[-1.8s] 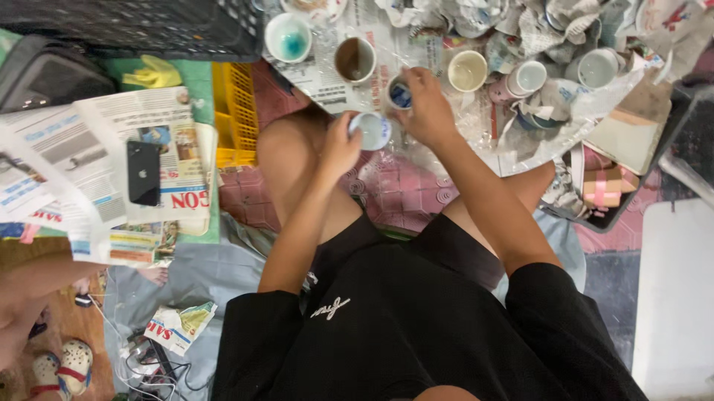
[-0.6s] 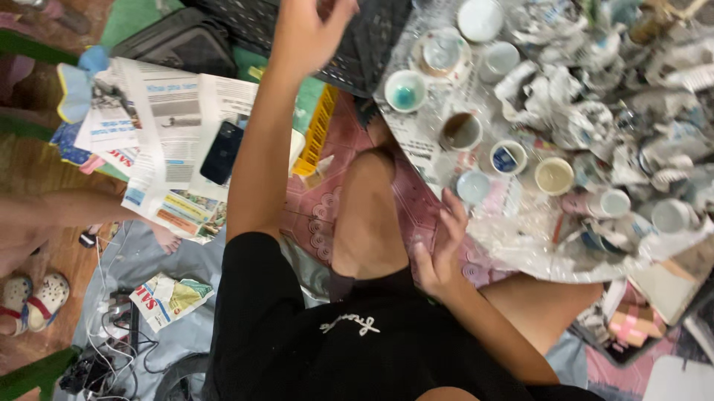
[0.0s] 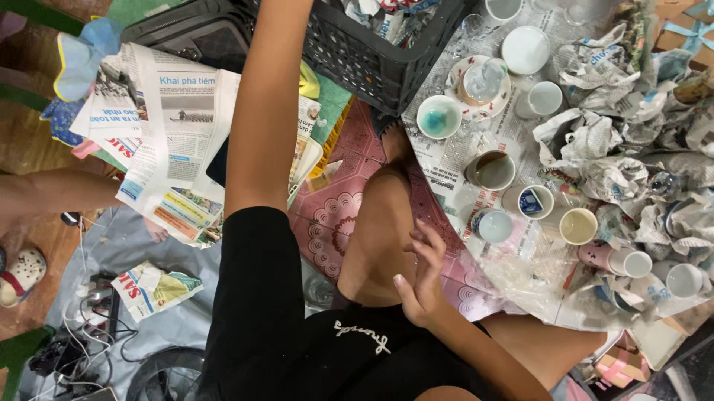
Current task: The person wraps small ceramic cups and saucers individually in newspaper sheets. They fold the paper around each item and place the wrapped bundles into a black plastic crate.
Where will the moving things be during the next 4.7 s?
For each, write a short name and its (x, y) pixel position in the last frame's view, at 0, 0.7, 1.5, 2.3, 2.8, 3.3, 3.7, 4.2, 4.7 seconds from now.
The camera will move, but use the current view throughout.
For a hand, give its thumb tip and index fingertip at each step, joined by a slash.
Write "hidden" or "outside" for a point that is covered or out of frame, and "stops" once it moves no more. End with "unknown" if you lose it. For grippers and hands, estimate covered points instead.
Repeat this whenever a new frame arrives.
newspaper sheet with photo and blue headline: hidden (476, 213) (520, 353) (519, 372) (533, 334) (528, 332) (532, 345) (539, 341) (526, 322)
right hand: (398, 273)/(418, 243) (455, 290)/(482, 259) (525, 362)/(521, 352) (562, 394)/(548, 388) outside/(583, 377) (490, 363)/(536, 352) (531, 368)/(539, 348) (547, 362)/(536, 345) (570, 352)/(547, 337)

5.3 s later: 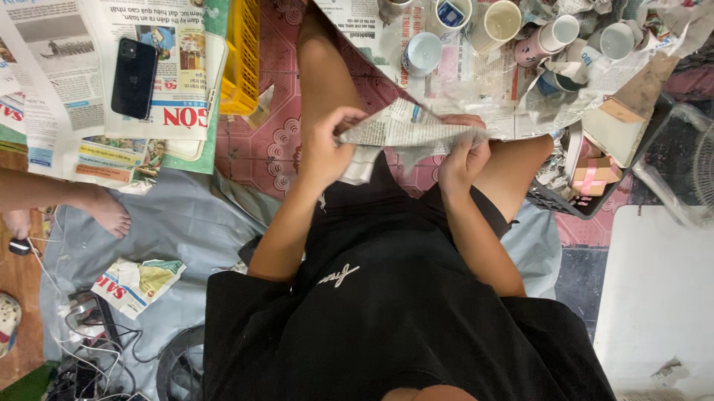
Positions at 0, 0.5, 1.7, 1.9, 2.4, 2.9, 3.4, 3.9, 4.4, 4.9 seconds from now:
newspaper sheet with photo and blue headline: (404, 134) (375, 154) (395, 130) (403, 117) (394, 163) (402, 183) (410, 176) (392, 185) (385, 142) (353, 143)
left hand: (352, 142)/(362, 120) (316, 158)/(317, 145) (313, 126)/(315, 109) (361, 153)/(345, 106) (403, 161)/(397, 143) (377, 160)/(386, 146) (390, 178)/(417, 129) (363, 156)/(376, 142) (345, 126)/(339, 118) (334, 149)/(324, 132)
right hand: (465, 125)/(449, 123) (443, 126)/(434, 131) (465, 152)/(454, 144) (456, 155)/(448, 146) (443, 186)/(441, 145) (447, 145)/(448, 140) (439, 170)/(431, 157) (449, 158)/(445, 148) (434, 130)/(440, 110) (396, 156)/(392, 155)

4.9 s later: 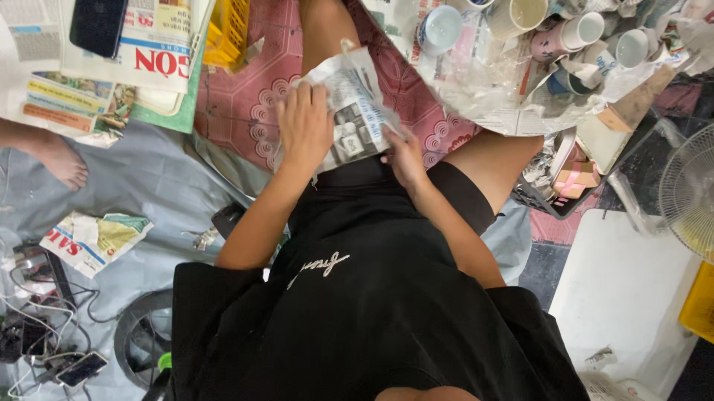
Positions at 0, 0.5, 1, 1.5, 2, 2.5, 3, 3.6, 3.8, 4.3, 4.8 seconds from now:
small pale blue ceramic cup: (441, 29) (441, 29) (430, 36) (411, 31) (349, 119) (333, 118) (334, 130) (331, 140) (326, 140) (331, 140) (325, 144)
newspaper sheet with photo and blue headline: (348, 109) (343, 118) (302, 112) (310, 115) (343, 132) (338, 126) (355, 122) (336, 129) (329, 130) (342, 142) (332, 141)
left hand: (329, 111)/(320, 91) (350, 112)/(318, 80) (333, 133)/(337, 111) (365, 142)/(363, 121) (315, 153)/(307, 125) (285, 130)/(289, 101) (319, 154)/(329, 127) (323, 169)/(330, 139) (321, 136)/(332, 99) (335, 117)/(340, 102) (334, 119)/(340, 104)
right hand: (390, 130)/(385, 128) (388, 146)/(381, 149) (417, 67)/(426, 35) (401, 66)/(404, 56) (351, 140)/(353, 131) (338, 147)/(342, 135) (378, 113)/(395, 92) (340, 154)/(333, 129) (330, 165)/(328, 131) (366, 167)/(376, 135) (348, 167)/(340, 138)

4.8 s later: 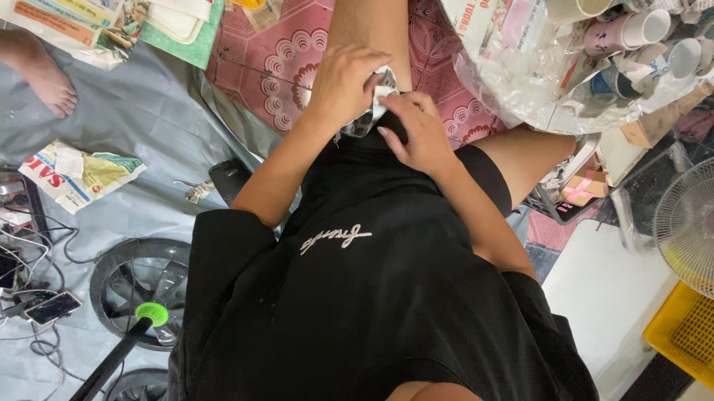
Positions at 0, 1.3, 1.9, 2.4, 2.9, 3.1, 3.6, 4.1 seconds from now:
small pale blue ceramic cup: (370, 100) (378, 87) (381, 87) (404, 64) outside hidden hidden hidden
newspaper sheet with photo and blue headline: (374, 100) (382, 77) (383, 75) (408, 55) outside outside hidden hidden
left hand: (379, 77)/(389, 59) (375, 110)/(391, 82) (378, 117)/(379, 100) (409, 92)/(405, 80) outside outside outside outside
right hand: (384, 131)/(385, 97) (388, 114)/(396, 85) (383, 129)/(384, 99) (405, 106)/(410, 90) outside outside outside outside

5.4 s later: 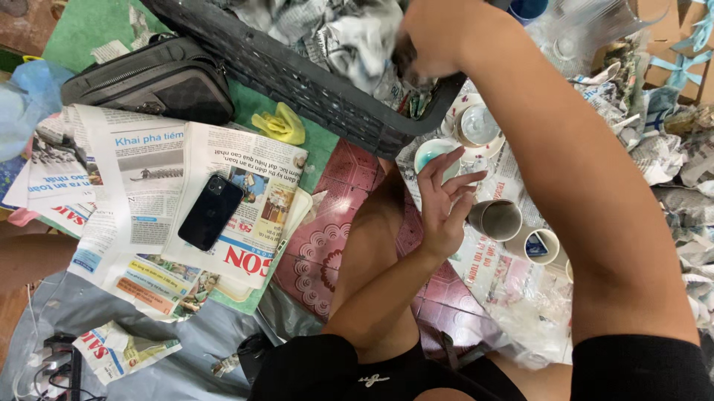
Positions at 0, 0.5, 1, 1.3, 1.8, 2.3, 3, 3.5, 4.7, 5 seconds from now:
newspaper piece with green print: hidden hidden hidden hidden hidden (546, 42) (500, 372) (483, 362) (478, 332) (478, 327)
left hand: (469, 196)/(442, 155) (472, 196)/(450, 156) (471, 196)/(451, 160) (473, 197)/(454, 162) (474, 195)/(457, 161) (476, 210)/(463, 171) (484, 340)/(481, 338) (479, 380)/(481, 371) (474, 331)/(476, 322) (478, 332)/(484, 323)
right hand: (419, 81)/(412, 58) (410, 47)/(418, 26) (406, 3)/(413, 24) (400, 1)/(409, 15) unknown

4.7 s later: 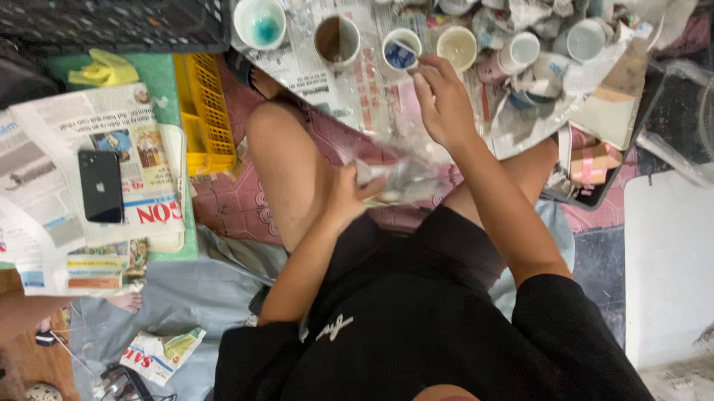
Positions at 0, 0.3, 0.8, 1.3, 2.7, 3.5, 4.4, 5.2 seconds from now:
small blue patterned ceramic piece: (399, 53) (398, 54) (394, 57) (409, 158) (339, 231) hidden hidden hidden
newspaper piece with green print: (390, 178) (380, 171) (383, 169) (360, 190) (325, 217) (330, 200) (345, 199) (369, 203)
left hand: (385, 179)/(385, 170) (383, 176)/(385, 164) (384, 175)/(387, 164) (343, 166)/(339, 151) (316, 210)/(317, 201) (320, 215)/(318, 210) (329, 209)/(328, 199) (357, 186)/(366, 177)
right hand: (419, 77)/(411, 71) (392, 68)/(402, 67) (397, 60)/(402, 49) (420, 149)/(419, 144) (347, 226)/(339, 221) (341, 197)/(338, 186) (344, 226)/(360, 165) (383, 203)/(371, 203)

